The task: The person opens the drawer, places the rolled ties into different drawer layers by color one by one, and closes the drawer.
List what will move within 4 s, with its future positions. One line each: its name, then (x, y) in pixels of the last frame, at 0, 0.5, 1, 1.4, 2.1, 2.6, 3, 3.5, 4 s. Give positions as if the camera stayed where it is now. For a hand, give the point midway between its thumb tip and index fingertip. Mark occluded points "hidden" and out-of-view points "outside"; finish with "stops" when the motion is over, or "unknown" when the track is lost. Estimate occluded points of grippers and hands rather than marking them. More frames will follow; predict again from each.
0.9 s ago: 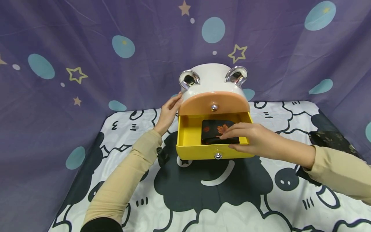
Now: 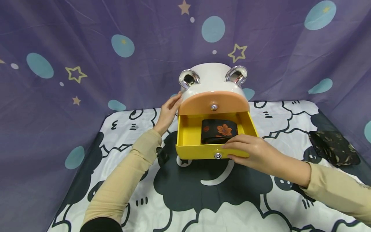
right hand: (222, 154) (217, 160) (217, 159) (216, 160) (213, 159) (213, 158) (213, 157) (212, 153) (211, 149)

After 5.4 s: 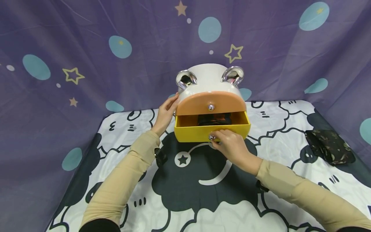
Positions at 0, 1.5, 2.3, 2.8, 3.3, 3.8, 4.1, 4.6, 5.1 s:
yellow drawer: (212, 131) (211, 125) (210, 123) stops
right hand: (207, 139) (206, 130) (206, 127) (206, 126) (206, 126) (206, 126) (207, 126) (209, 130) (209, 135)

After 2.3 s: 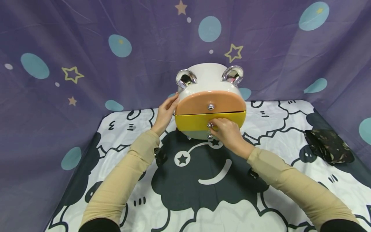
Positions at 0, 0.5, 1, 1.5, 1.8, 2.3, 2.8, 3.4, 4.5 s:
right hand: (206, 126) (206, 125) (206, 125) (206, 125) (206, 125) (209, 130) (209, 135) (207, 137) (205, 138)

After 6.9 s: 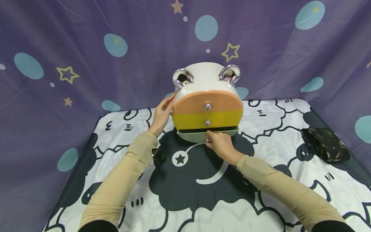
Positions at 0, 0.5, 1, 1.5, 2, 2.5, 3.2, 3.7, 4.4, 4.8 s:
pale green drawer: (203, 136) (204, 137) (205, 138) (207, 140) (208, 141) (209, 143) (210, 146) stops
right hand: (203, 141) (203, 144) (203, 148) (204, 151) (204, 156) (205, 159) (207, 164) stops

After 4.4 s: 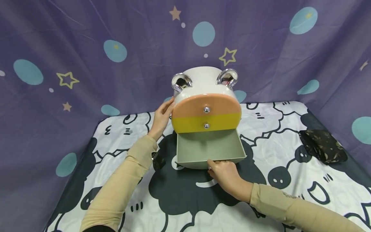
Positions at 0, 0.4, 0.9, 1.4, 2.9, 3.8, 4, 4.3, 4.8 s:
right hand: (206, 169) (207, 169) (208, 169) (211, 173) (254, 159) (272, 148) (277, 146) (284, 143) (293, 139)

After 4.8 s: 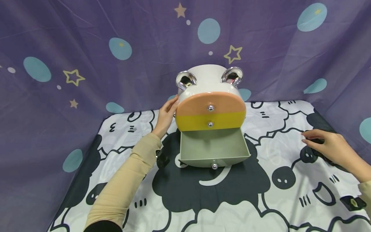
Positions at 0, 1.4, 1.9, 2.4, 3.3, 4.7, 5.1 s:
rolled camouflage tie: (326, 153) (326, 153) (326, 153) (326, 153) (327, 146) hidden (328, 145)
right hand: (298, 138) (321, 137) (326, 140) (327, 141) (322, 139) unknown

